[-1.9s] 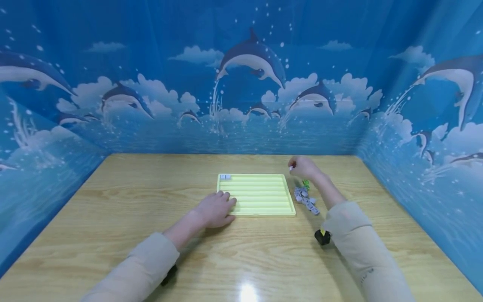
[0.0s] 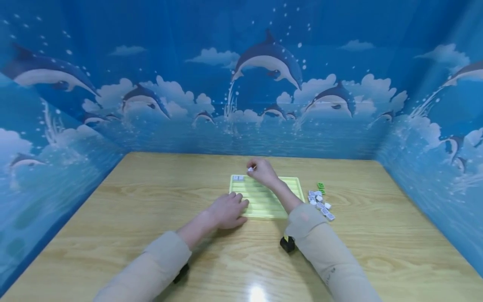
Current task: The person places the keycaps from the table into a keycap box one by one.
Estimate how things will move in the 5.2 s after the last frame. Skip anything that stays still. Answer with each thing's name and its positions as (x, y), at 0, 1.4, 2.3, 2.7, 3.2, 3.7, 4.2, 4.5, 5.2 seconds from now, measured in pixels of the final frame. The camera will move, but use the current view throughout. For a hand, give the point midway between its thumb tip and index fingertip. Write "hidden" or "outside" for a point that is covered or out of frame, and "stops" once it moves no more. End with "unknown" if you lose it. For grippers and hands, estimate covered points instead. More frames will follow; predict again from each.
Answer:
white keycap: (251, 169) (247, 178) stops
right hand: (247, 170) (245, 179) (246, 180) (246, 180) (251, 179) (260, 180) (279, 177) (293, 180) (309, 194)

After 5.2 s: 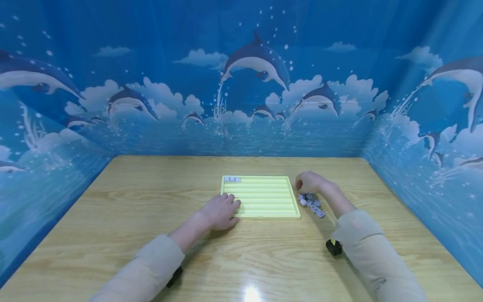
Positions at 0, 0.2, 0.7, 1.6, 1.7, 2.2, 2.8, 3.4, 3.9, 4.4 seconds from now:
white keycap: hidden hidden hidden (297, 179) (296, 178) (289, 178) (278, 176) (264, 178) (252, 174) (243, 179)
right hand: (299, 192) (300, 193) (301, 188) (296, 179) (294, 179) (287, 178) (276, 178) (260, 179) (251, 173) (244, 179)

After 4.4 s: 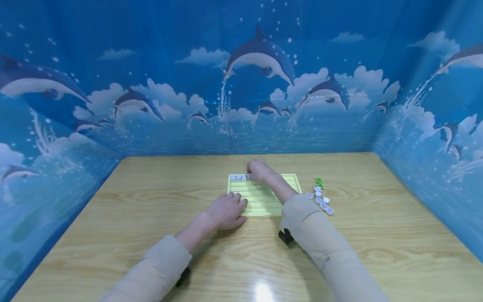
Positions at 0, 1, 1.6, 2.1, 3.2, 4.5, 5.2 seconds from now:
white keycap: (310, 195) (310, 195) (310, 195) (310, 195) (310, 195) (308, 185) (301, 181)
right hand: (251, 177) (251, 179) (250, 179) (250, 175) (305, 182) (305, 185) (298, 183)

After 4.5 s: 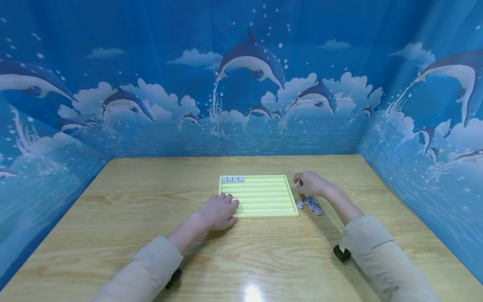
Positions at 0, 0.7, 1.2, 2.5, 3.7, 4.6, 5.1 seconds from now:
white keycap: (298, 186) (291, 182) (286, 177) (267, 177) (245, 177) stops
right hand: (295, 186) (289, 184) (283, 178) (265, 178) (246, 179) stops

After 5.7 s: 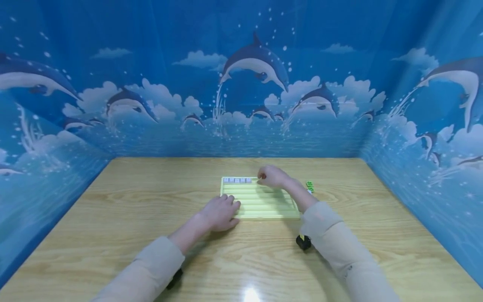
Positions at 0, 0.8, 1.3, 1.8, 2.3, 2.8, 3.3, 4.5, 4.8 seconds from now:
green keycap: (310, 188) hidden hidden hidden hidden (309, 184) (308, 184) (301, 183) (299, 183)
right hand: (257, 180) (289, 183) (301, 183) (308, 185) (311, 189) (311, 188) (309, 185) (299, 186) (297, 186)

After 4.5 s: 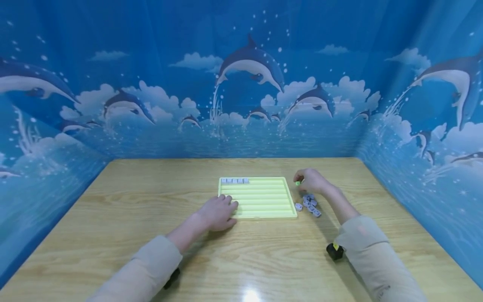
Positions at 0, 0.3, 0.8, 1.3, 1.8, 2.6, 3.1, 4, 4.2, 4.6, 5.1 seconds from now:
green keycap: (298, 183) (296, 183) (286, 182) (272, 181) (265, 178) (253, 179) stops
right hand: (296, 185) (294, 186) (285, 185) (270, 183) (264, 180) (254, 181) (253, 182) (251, 182) (251, 182) (251, 181) (255, 182)

